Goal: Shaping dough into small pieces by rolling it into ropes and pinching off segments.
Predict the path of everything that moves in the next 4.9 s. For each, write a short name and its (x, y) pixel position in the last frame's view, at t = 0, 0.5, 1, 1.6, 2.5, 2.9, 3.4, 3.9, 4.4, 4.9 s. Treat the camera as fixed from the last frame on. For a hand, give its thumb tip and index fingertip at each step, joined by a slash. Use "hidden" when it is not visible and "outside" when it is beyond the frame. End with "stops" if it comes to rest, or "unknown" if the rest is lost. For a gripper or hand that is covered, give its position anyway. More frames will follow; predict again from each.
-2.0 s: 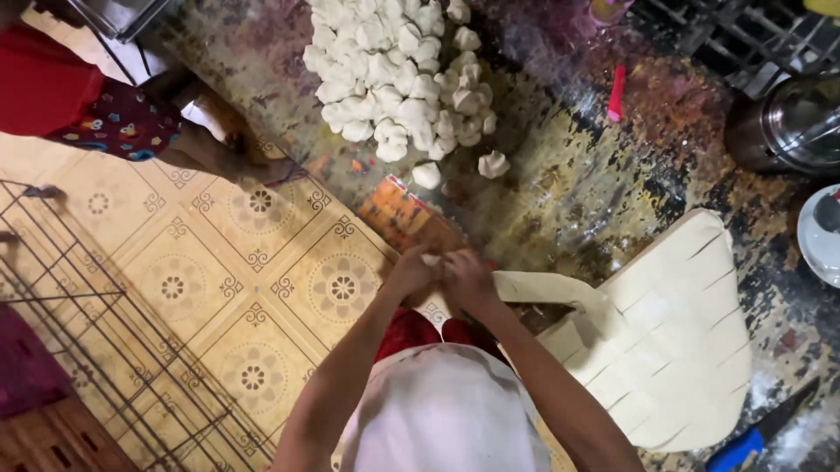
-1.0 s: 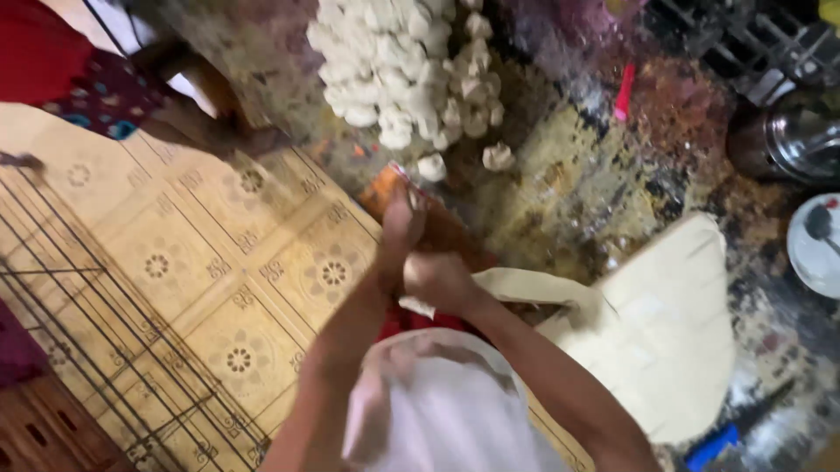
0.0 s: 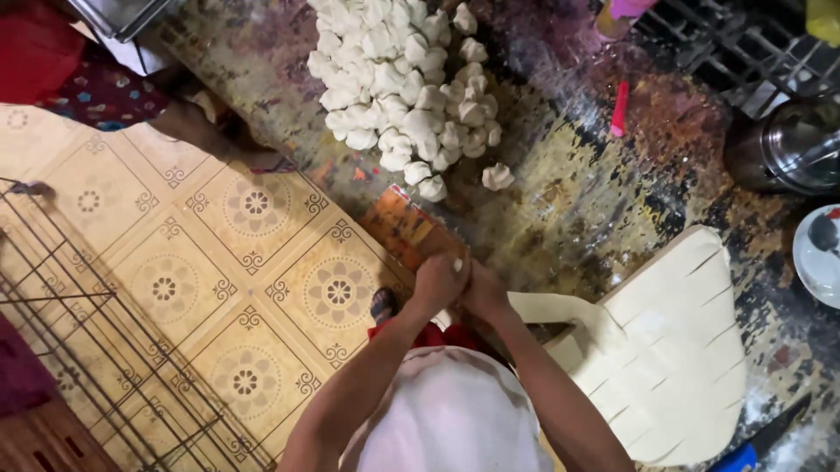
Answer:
long dough strip: (538, 307) (546, 329) (549, 325) (547, 326) (550, 326) (546, 321) (532, 305) (533, 314) (534, 316) (453, 255)
small dough piece: hidden hidden hidden (475, 262) (459, 187) stops
left hand: (469, 260)/(455, 276) (440, 231)/(429, 184) (486, 297)/(480, 284) (483, 254)/(473, 264) (492, 292)/(487, 286) (494, 264)/(481, 271) (476, 256)/(471, 215) (492, 272)/(485, 274) (484, 253)/(473, 262) (457, 270)/(453, 242)
right hand: (455, 285)/(465, 276) (448, 271)/(443, 268) (469, 309)/(476, 296) (474, 291)/(482, 287) (486, 306)/(492, 290) (482, 292)/(491, 289) (469, 258)/(463, 245) (470, 299)/(492, 258) (473, 297)/(477, 289) (458, 273)/(464, 245)

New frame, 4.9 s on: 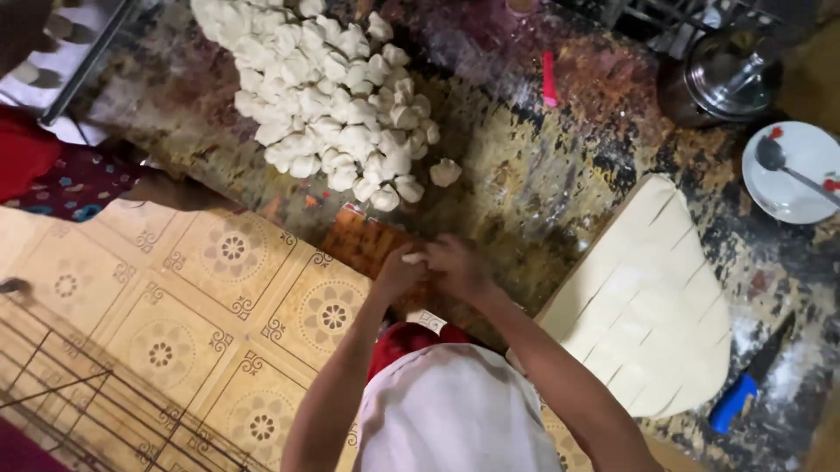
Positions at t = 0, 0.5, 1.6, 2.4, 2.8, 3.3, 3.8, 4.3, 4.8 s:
long dough strip: (417, 258) (438, 266) (441, 312) (380, 319) (256, 310) (454, 318) hidden hidden hidden
long dough strip: hidden hidden hidden hidden hidden (589, 266) (589, 266) (586, 272) (457, 295)
left hand: (425, 271)/(417, 244) (440, 259)/(434, 260) (449, 306)/(451, 294) (398, 275)/(385, 287) (362, 188)/(337, 146) (450, 318)/(450, 308) (587, 272)/(583, 259) (594, 215)/(588, 202) (418, 283)/(430, 236)
right hand: (423, 275)/(423, 247) (437, 285)/(449, 237) (436, 330)/(434, 293) (386, 308)/(405, 294) (268, 296)/(276, 300) (485, 315)/(504, 290) (660, 285)/(680, 268) (591, 308)/(620, 301) (519, 327)/(552, 311)

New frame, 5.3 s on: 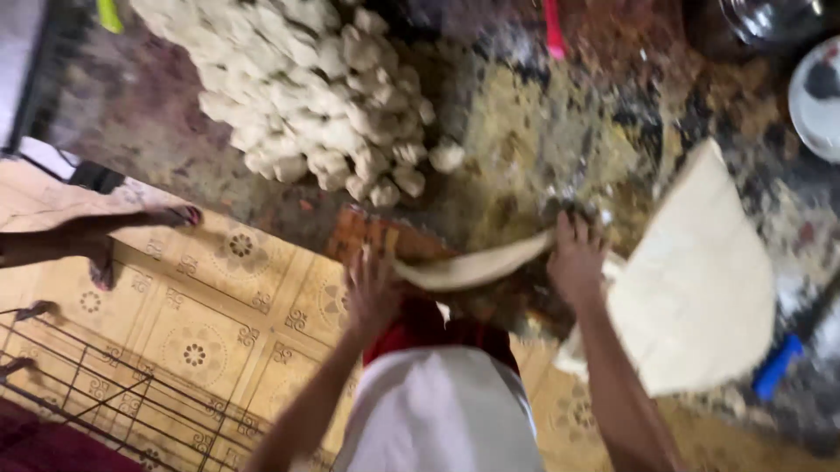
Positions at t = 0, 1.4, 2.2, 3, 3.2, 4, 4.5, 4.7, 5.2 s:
long dough strip: (472, 269) (517, 266) (528, 269) (508, 277) (522, 268) (535, 264) (529, 269) (531, 274) (520, 274)
small dough piece: hidden hidden hidden hidden hidden hidden (405, 251) (384, 241) (328, 213)
left hand: (393, 289)/(392, 248) (377, 247)/(381, 244) (385, 259)/(381, 248) (356, 207)/(319, 174) (401, 253)/(399, 230) (407, 225)/(405, 235) (419, 260)/(416, 237) (429, 264)/(427, 252) (397, 227)/(394, 232)
right hand: (552, 251)/(559, 223) (380, 290)/(373, 240) (389, 260)/(382, 252) (373, 246)/(384, 232) (402, 267)/(384, 244) (416, 279)/(417, 277) (429, 272)/(411, 253) (436, 275)/(425, 262) (408, 281)/(411, 276)

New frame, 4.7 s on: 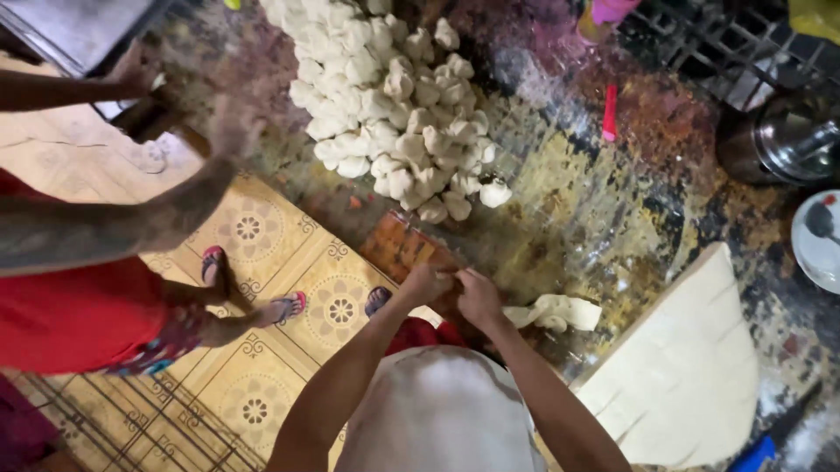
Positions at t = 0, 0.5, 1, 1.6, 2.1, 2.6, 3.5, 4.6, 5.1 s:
long dough strip: (545, 312) (540, 308) (526, 291) (529, 293) (517, 294) (522, 297) (499, 298) (468, 289) (487, 272)
small dough piece: (423, 245) (381, 205) stops
left hand: (460, 277)/(459, 266) (444, 235)/(437, 239) (449, 267)/(447, 251) (456, 244)/(447, 255) (448, 221)/(432, 176) (462, 261)/(463, 257) (463, 280)/(456, 259) (466, 245)/(460, 248) (474, 213)/(465, 203)
right hand: (463, 289)/(455, 275) (444, 286)/(447, 283) (463, 283)/(451, 262) (450, 267)/(452, 264) (436, 261)/(439, 237) (465, 279)/(466, 258) (451, 289)/(453, 259) (455, 284)/(460, 241) (474, 273)/(478, 273)

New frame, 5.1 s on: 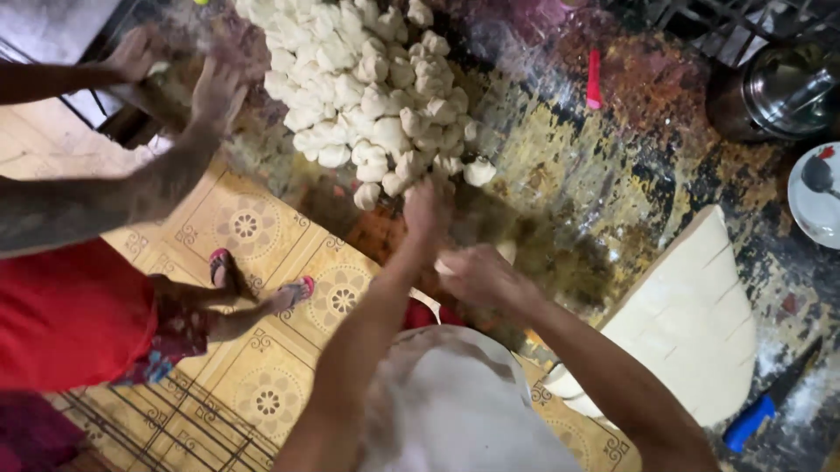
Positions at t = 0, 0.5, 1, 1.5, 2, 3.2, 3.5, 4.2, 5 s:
long dough strip: (472, 262) (464, 242) (458, 261) (449, 250) (436, 267) (437, 249) (439, 254) (428, 277) (451, 268)
left hand: (454, 205)/(445, 196) (451, 243)/(449, 228) (447, 247)/(435, 236) (452, 241)/(445, 245) (433, 221)/(426, 220) (445, 245)/(443, 253) (440, 242)/(434, 257) (438, 290)/(441, 275) (463, 266)/(459, 271)
right hand: (460, 264)/(464, 264) (478, 258)/(465, 230) (465, 264)/(462, 261) (450, 267)/(445, 251) (420, 280)/(428, 273) (448, 272)/(436, 233) (445, 276)/(447, 282) (422, 303)/(425, 269) (449, 253)/(458, 257)

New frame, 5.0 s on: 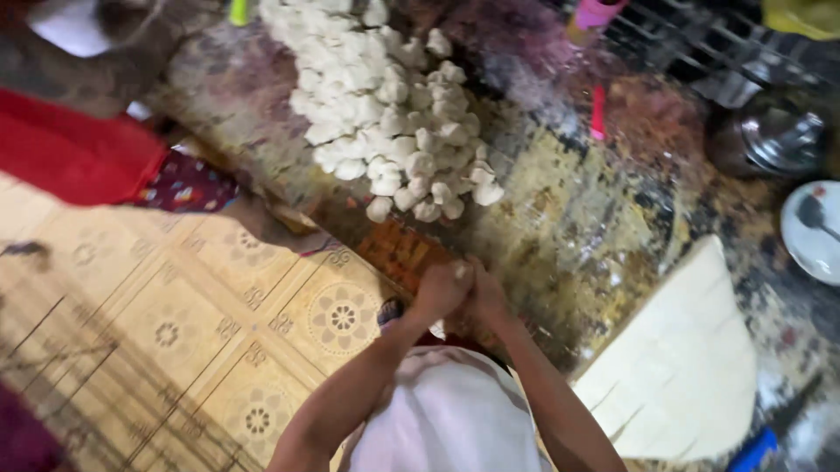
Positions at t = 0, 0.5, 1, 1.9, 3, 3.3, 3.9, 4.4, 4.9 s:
long dough strip: (461, 275) (408, 254) (493, 327) hidden hidden hidden hidden hidden hidden
long dough strip: hidden hidden (658, 320) (741, 322) (550, 323) (564, 324) (526, 317) (565, 338) (586, 337)
left hand: (473, 273)/(468, 279) (442, 178)/(431, 172) (488, 340)/(488, 331) (728, 276)/(737, 265) (480, 324)/(483, 296) (487, 338)/(492, 314) (455, 317)/(447, 274) (450, 328)/(451, 329) (474, 299)/(464, 313)
right hand: (461, 260)/(468, 266) (402, 251)/(412, 248) (500, 313)/(505, 302) (622, 383)/(641, 369) (601, 383)/(603, 348) (543, 334)/(555, 313) (482, 322)/(486, 298) (456, 356)/(459, 328) (472, 332)/(479, 325)

